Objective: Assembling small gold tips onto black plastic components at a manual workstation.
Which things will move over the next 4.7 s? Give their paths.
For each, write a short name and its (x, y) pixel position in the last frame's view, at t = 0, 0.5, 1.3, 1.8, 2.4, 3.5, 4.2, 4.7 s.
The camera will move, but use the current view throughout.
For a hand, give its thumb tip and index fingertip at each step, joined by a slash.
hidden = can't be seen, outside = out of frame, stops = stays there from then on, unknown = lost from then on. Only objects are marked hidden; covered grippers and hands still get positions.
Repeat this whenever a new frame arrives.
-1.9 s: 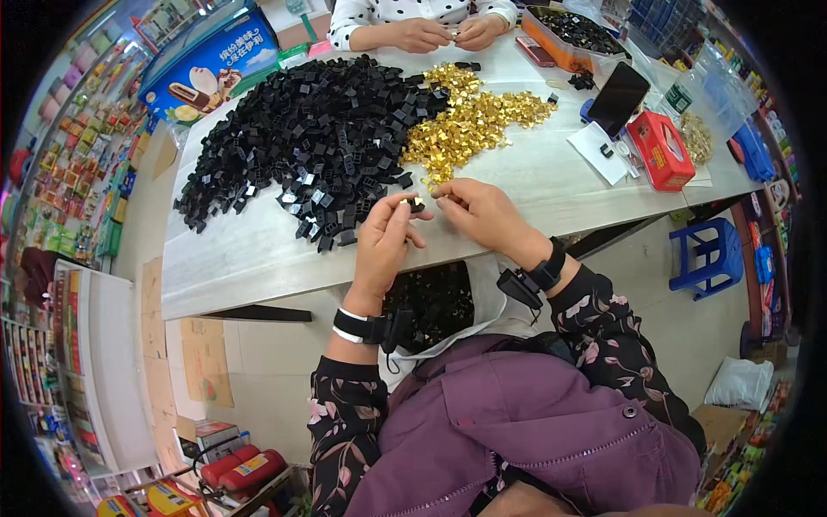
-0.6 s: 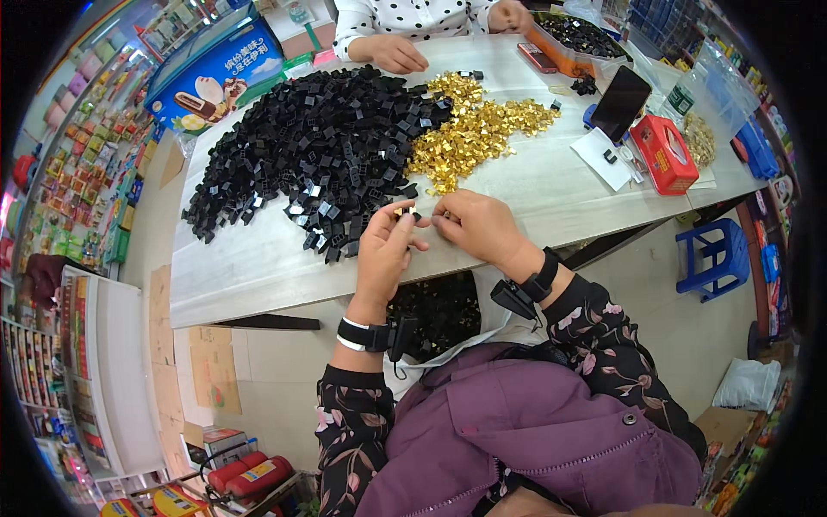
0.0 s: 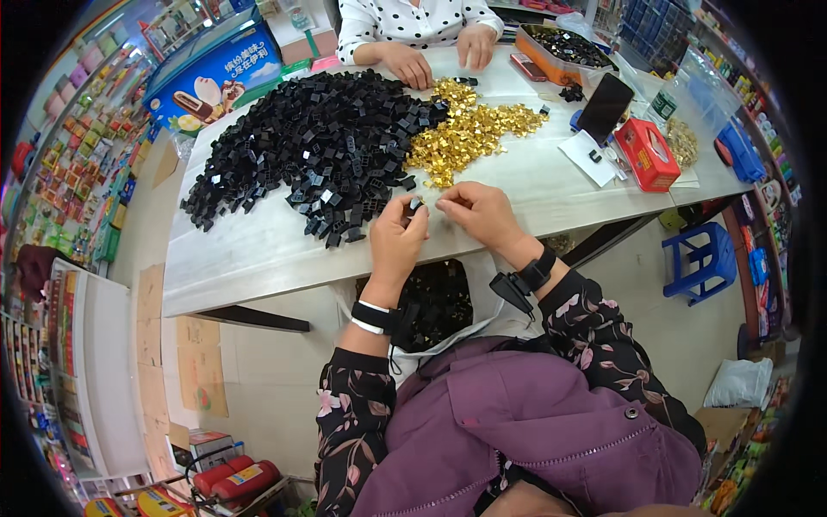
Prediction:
black plastic component: (412, 207) (429, 207) (425, 210) (409, 182) (420, 210) (433, 224) (422, 225) (406, 220)
left hand: (425, 208)/(422, 200) (434, 211)/(431, 195) (431, 218)/(425, 203) (417, 191)/(410, 189) (421, 221)/(416, 205) (438, 233)/(436, 217) (428, 231)/(430, 214) (422, 220)/(417, 212)
right hand: (444, 207)/(449, 204) (442, 207)/(443, 204) (444, 213)/(440, 206) (448, 223)/(446, 218) (451, 233)/(452, 227) (447, 217)/(450, 221) (435, 218)/(439, 223) (439, 196)/(438, 187)

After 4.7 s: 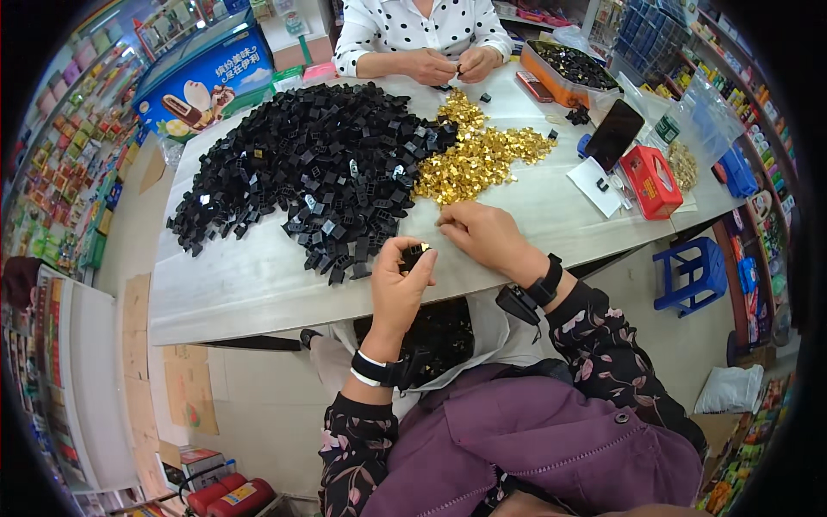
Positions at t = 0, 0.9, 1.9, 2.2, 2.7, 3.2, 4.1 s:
black plastic component: (413, 255) (437, 259) (458, 250) (460, 254) (460, 263) (459, 315) hidden
left hand: (431, 256)/(425, 246) (445, 266)/(442, 240) (457, 264)/(456, 248) (457, 268)/(457, 252) (460, 276)/(464, 258) (454, 331)/(461, 312) outside
right hand: (447, 227)/(445, 217) (450, 248)/(448, 245) (469, 243)/(474, 247) (467, 247)/(477, 251) (463, 257)/(474, 264) (468, 244)/(466, 254) (454, 262)/(454, 260)

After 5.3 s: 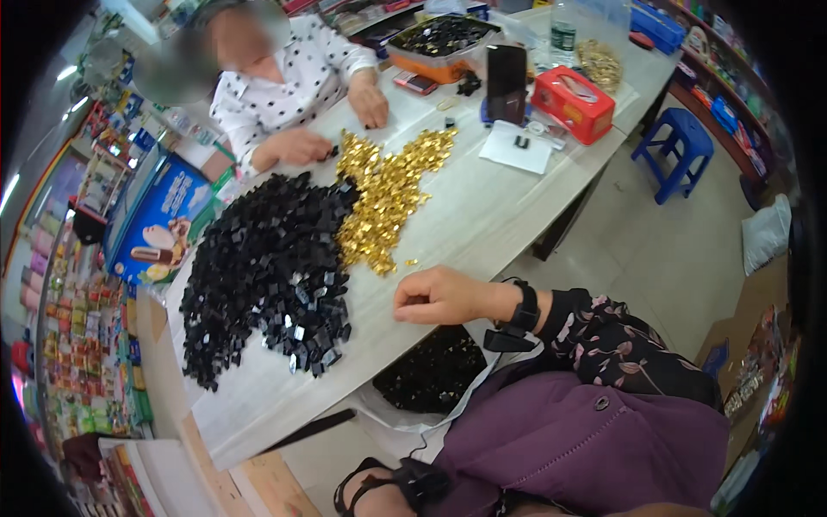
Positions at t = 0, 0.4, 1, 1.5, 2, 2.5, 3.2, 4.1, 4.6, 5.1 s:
black plastic component: hidden hidden hidden (307, 259) (386, 284) (387, 282) (389, 291) (369, 293) (371, 299) (380, 295)
left hand: outside (362, 294)/(349, 275) (333, 266)/(326, 257) (314, 262)/(307, 253) (384, 290)/(384, 276) (389, 287)/(388, 270) (393, 296)/(388, 278) (382, 296)/(376, 280) stops
right hand: (402, 317)/(403, 311) (403, 278)/(399, 266) (405, 282)/(403, 276) (407, 279)/(409, 274) (408, 276)/(405, 268) (412, 266)/(407, 258) (401, 279)/(390, 272) (409, 270)/(411, 272) (416, 277)/(408, 266) (408, 273)/(407, 265)

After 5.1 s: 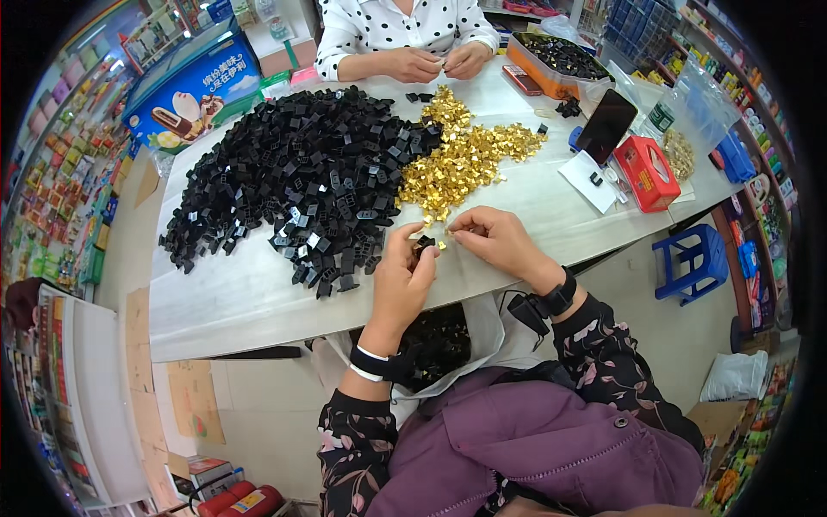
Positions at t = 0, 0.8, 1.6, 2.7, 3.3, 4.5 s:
black plastic component: (424, 244) (430, 248) (439, 252) hidden hidden hidden
black plastic component: hidden hidden hidden hidden (432, 240) (449, 248)
left hand: (432, 248)/(426, 234) (439, 255)/(438, 235) (436, 260)/(441, 241) (385, 214)/(370, 205) (444, 245)/(439, 234) (451, 255)/(452, 236)
right hand: (458, 236)/(457, 230) (451, 235)/(444, 229) (449, 249)/(451, 254) (467, 236)/(471, 229) (476, 231)/(477, 226) (462, 243)/(462, 247)

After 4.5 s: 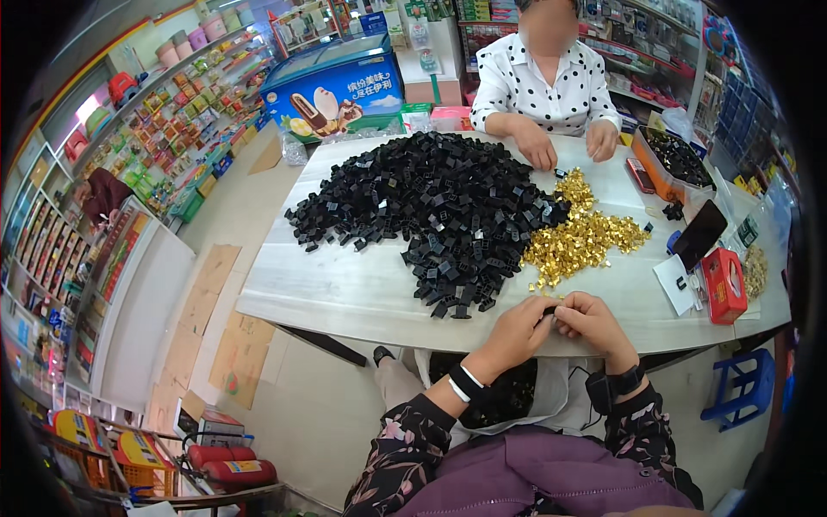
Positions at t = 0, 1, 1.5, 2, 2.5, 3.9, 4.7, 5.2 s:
black plastic component: (549, 311) (528, 296) (519, 298) (532, 294) (537, 303) (547, 315) (546, 314) (532, 299)
left hand: (550, 318)/(555, 302) (531, 300)/(534, 285) (534, 304)/(531, 290) (534, 304)/(534, 287) (538, 309)/(542, 292) (541, 322)/(551, 308) (542, 321)/(552, 307) (535, 303)/(542, 296)
right hand: (560, 311)/(559, 314) (562, 306)/(565, 302) (564, 303)/(566, 295) (558, 308)/(563, 301) (549, 300)/(547, 300) (556, 314)/(556, 320) (560, 314)/(556, 319) (560, 302)/(560, 302)

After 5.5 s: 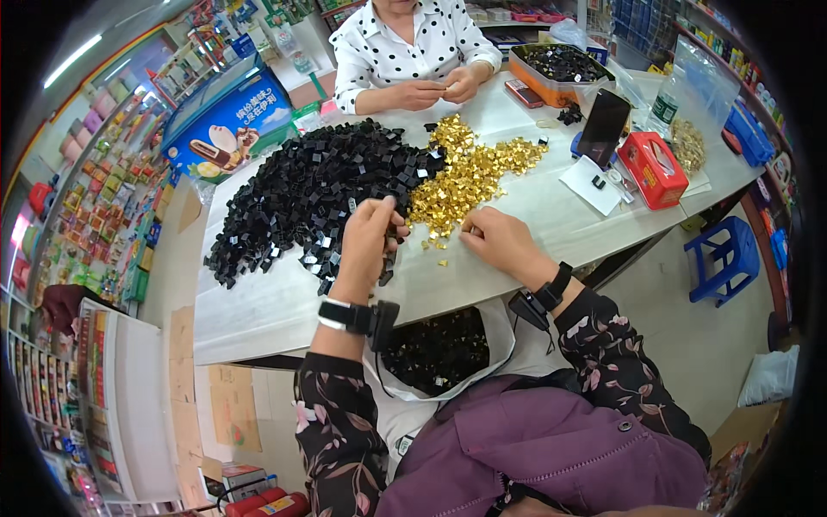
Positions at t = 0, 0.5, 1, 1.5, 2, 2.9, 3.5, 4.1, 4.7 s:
black plastic component: hidden hidden (415, 204) (445, 256) (439, 257) (444, 264) (441, 256) (433, 257) (421, 260)
left hand: (390, 203)/(396, 209) (400, 206)/(395, 207) (416, 211)/(418, 205) (442, 257)/(445, 249) (447, 265)/(445, 250) (446, 272)/(446, 254) (443, 264)/(443, 247) (437, 263)/(438, 247) (435, 257)/(427, 243)
right hand: (466, 237)/(471, 227) (472, 240)/(478, 239) (478, 232)/(479, 233) (455, 258)/(457, 255) (456, 251)/(455, 254) (450, 256)/(454, 262) (451, 243)/(452, 251) (444, 251)/(448, 259) (461, 255)/(466, 253)

